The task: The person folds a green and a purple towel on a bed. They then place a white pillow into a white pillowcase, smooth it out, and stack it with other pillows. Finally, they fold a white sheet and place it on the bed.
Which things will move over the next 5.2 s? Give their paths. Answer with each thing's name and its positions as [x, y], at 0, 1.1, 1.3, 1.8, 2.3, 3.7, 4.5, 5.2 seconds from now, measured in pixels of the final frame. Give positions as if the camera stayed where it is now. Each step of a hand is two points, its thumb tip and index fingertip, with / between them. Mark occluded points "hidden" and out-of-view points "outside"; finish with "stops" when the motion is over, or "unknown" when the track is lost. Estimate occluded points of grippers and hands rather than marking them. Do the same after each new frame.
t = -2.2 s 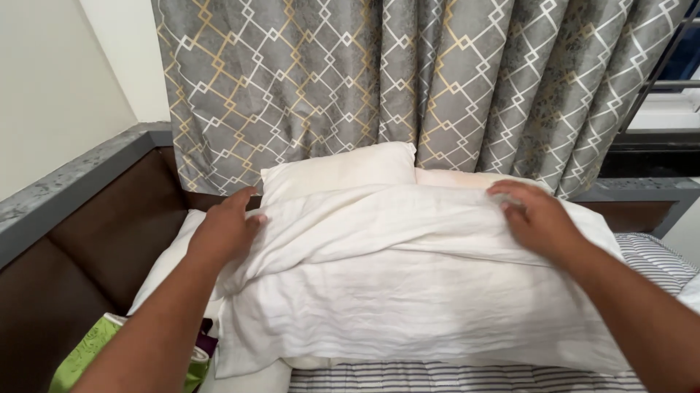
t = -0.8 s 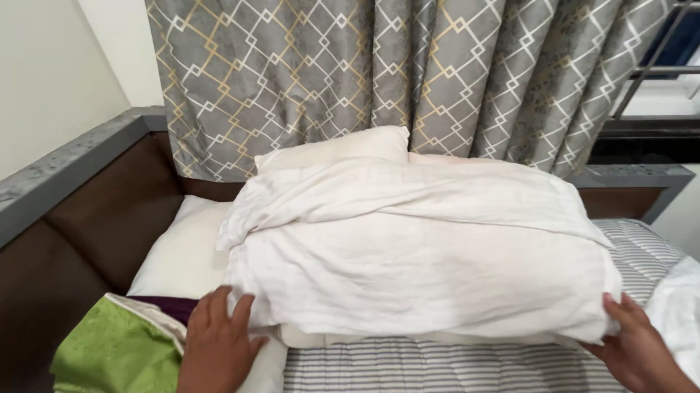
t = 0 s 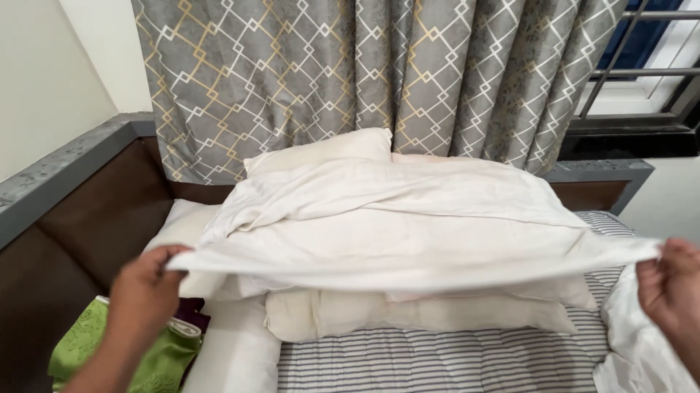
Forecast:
white cloth sheet: [405, 229] [388, 200] [377, 203] [376, 201] [396, 201] [355, 206] [368, 217] [325, 221]
left hand: [182, 271]/[188, 252] [252, 240]/[234, 220] [230, 267]/[220, 258] [229, 275]/[227, 268] [239, 263]/[249, 253] [224, 246]/[237, 241] [247, 265]/[256, 251] [254, 262]/[250, 243]
right hand: [662, 249]/[667, 240] [538, 215]/[550, 196] [570, 229]/[570, 224] [551, 197]/[551, 201] [616, 198]/[586, 172] [496, 194]/[504, 187] [518, 190]/[503, 195] [389, 207]/[391, 194]

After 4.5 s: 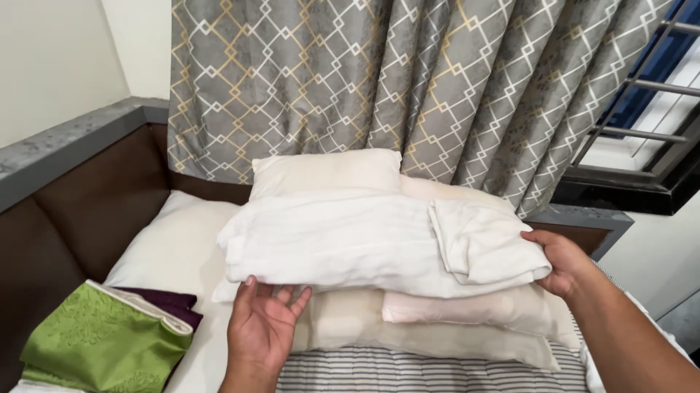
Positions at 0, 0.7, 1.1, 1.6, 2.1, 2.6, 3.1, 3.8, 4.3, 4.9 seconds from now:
white cloth sheet: [377, 242] [336, 241] [332, 248] [337, 244] [316, 248] [309, 245] [341, 220] [343, 263] [113, 309] [119, 358]
left hand: [252, 278]/[261, 264] [260, 276]/[256, 254] [258, 276]/[251, 254] [253, 272]/[251, 255] [253, 268]/[252, 242] [253, 268]/[255, 245] [332, 220]/[333, 193] [286, 263]/[288, 267] [100, 341]/[105, 312] [124, 326]/[133, 307]
right hand: [525, 234]/[508, 236] [401, 235]/[402, 222] [411, 264]/[409, 228] [434, 237]/[435, 207] [350, 210]/[364, 172] [348, 257]/[352, 218] [383, 236]/[392, 209] [360, 249]/[350, 237] [183, 291]/[205, 245] [111, 388]/[108, 361]

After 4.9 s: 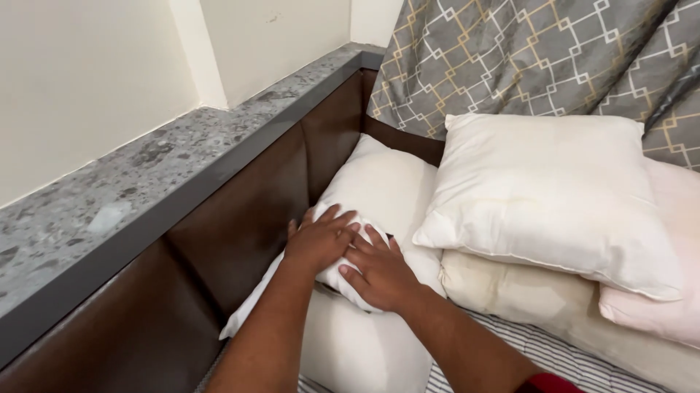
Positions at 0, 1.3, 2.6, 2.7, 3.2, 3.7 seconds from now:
left hand: [356, 228]/[357, 215] [363, 237]/[348, 205] [491, 307]/[484, 299] [497, 313]/[490, 304] [476, 291]/[469, 279] [466, 290]/[471, 288]
right hand: [344, 272]/[338, 250] [360, 282]/[366, 243] [573, 341]/[560, 321] [594, 335]/[585, 313] [624, 332]/[603, 313] [680, 351]/[681, 340]

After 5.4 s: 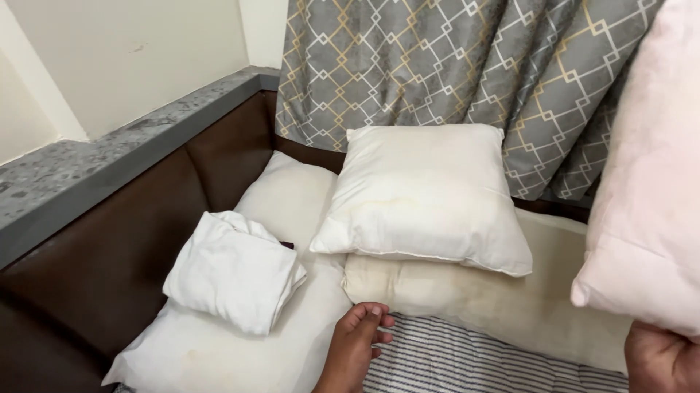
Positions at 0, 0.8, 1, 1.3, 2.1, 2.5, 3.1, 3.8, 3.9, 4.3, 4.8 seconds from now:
white cloth sheet: [233, 271] [233, 271] [233, 271] [233, 271] [253, 268] [251, 273] [260, 259] [274, 184] [288, 205] [296, 211] [296, 211]
pale pink pillow: [651, 186] [576, 203] [588, 210] [627, 250] [535, 229] stops
green and purple satin pillowcase: hidden hidden hidden hidden hidden hidden hidden [241, 284] [241, 284] [235, 281] [230, 271]
left hand: [375, 309]/[387, 315] [377, 311]/[384, 304] [379, 311]/[386, 304] [380, 314]/[389, 311] [199, 291]/[178, 310] [192, 285]/[194, 282] [182, 270]/[185, 257] [188, 289]/[168, 294] [206, 288]/[170, 304] [220, 284]/[196, 292] [206, 281]/[213, 285]
right hand: [695, 289]/[689, 268] [626, 287]/[606, 257] [642, 293]/[619, 265] [651, 310]/[632, 289] [373, 301]/[370, 291] [269, 284]/[292, 274] [266, 277]/[283, 252] [279, 192]/[282, 183] [284, 200]/[297, 190] [262, 241]/[275, 198] [241, 318]/[259, 244]

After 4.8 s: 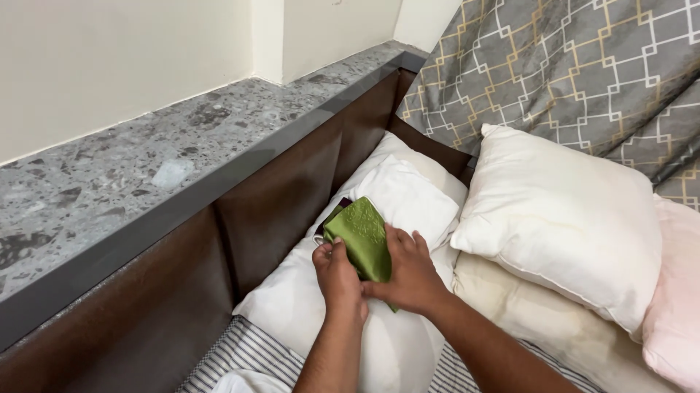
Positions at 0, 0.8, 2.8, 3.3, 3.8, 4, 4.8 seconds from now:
green and purple satin pillowcase: [363, 238] [405, 227] [499, 343] [495, 375] [523, 359] [509, 354] [546, 371]
green and purple satin pillowcase: [329, 226] [355, 250] [453, 260] stops
left hand: [340, 240]/[336, 244] [341, 238]/[308, 238] [458, 295]/[484, 289] [448, 320]/[475, 306] [491, 342]/[500, 285] [479, 335]/[495, 284] [491, 354]/[515, 322]
right hand: [363, 285]/[392, 222] [429, 233]/[419, 219] unknown

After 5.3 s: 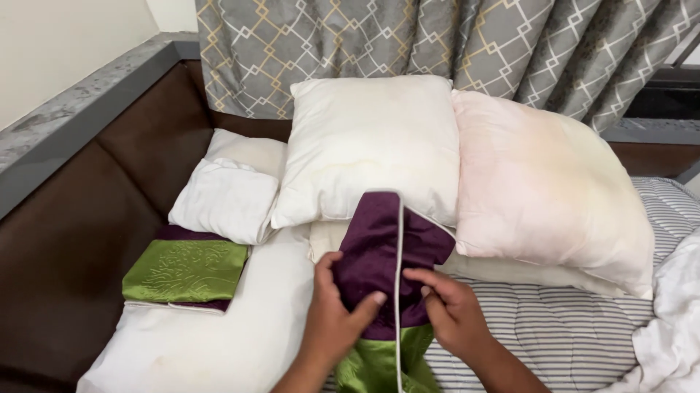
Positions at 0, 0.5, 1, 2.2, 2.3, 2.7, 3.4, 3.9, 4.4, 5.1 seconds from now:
green and purple satin pillowcase: [385, 295] [396, 303] [374, 294] [382, 302] [383, 303] [393, 284] [391, 308] [404, 332] [428, 299] [369, 302]
left hand: [377, 291]/[336, 249] [340, 285]/[343, 269] [315, 275]/[333, 265] [251, 245]/[259, 237] [255, 245]/[263, 238] [259, 246]/[266, 232] [331, 270]/[339, 254] [377, 339]/[397, 287] [274, 264]/[280, 255] [274, 189]/[274, 190]
right hand: [429, 298]/[409, 275] [436, 295]/[413, 282] [402, 292]/[409, 261] [523, 236]/[505, 223] [528, 235]/[512, 223] [545, 223]/[545, 192] [405, 296]/[402, 256] [427, 299]/[428, 293] [554, 233]/[562, 223] [494, 243]/[493, 225]

